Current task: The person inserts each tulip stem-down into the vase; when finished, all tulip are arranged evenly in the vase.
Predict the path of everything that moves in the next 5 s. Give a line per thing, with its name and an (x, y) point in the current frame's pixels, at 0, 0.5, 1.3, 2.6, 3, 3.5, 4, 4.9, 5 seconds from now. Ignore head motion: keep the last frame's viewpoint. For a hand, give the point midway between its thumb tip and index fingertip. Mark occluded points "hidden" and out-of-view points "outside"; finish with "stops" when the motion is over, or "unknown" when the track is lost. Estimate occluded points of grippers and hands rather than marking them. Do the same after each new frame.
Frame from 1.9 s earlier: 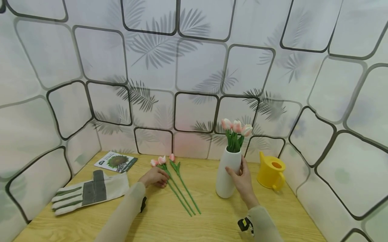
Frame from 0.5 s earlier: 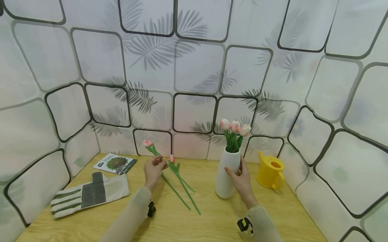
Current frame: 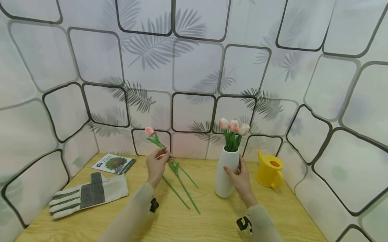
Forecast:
pink tulip with green stem: (169, 155) (174, 143) (180, 130) (206, 119) (221, 128) (232, 139) (234, 140) (237, 142) (238, 142)
left hand: (169, 150) (173, 138) (180, 125) (208, 119) (223, 129) (232, 144) (233, 147) stops

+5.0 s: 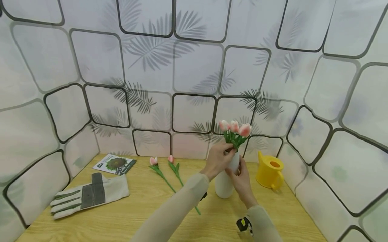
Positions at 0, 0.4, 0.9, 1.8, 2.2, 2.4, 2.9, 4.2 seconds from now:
left hand: (236, 148) (236, 149) (232, 150) (210, 156) (195, 163) (186, 164) (172, 170) (169, 175)

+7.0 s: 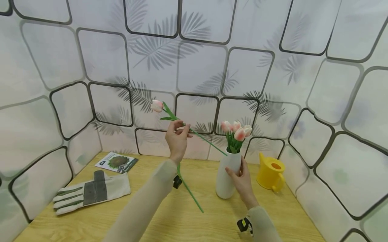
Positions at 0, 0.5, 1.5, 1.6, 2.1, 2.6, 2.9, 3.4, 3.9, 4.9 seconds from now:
pale pink-white tulip with green stem: (188, 128) (194, 123) (218, 128) (218, 129) (224, 136) (230, 139) (232, 140) stops
left hand: (187, 123) (195, 118) (219, 124) (219, 125) (224, 134) (230, 142) (232, 143) (232, 144) (231, 147) (210, 159)

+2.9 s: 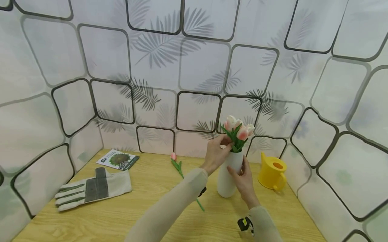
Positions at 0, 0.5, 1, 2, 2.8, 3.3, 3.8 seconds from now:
left hand: (234, 142) (234, 144) (233, 146) (212, 158) (187, 164) (179, 171) (180, 172)

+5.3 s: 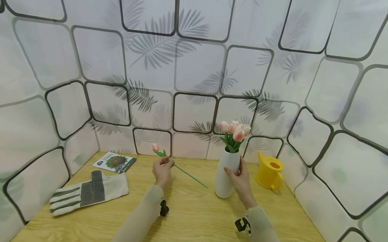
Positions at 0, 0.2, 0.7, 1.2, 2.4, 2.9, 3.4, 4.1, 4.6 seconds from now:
pink tulip with green stem: (177, 167) (176, 166) (176, 154) (179, 143) (187, 129) (198, 123) (209, 125) (214, 133) (222, 138)
left hand: (172, 159) (172, 156) (174, 147) (177, 137) (185, 121) (197, 115) (210, 119) (214, 127) (219, 131)

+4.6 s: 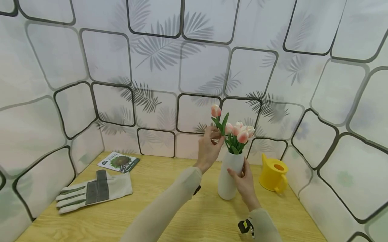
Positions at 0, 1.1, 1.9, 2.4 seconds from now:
pink tulip with green stem: (226, 139) (232, 144) stops
left hand: (223, 133) (232, 147) (232, 149) (232, 151)

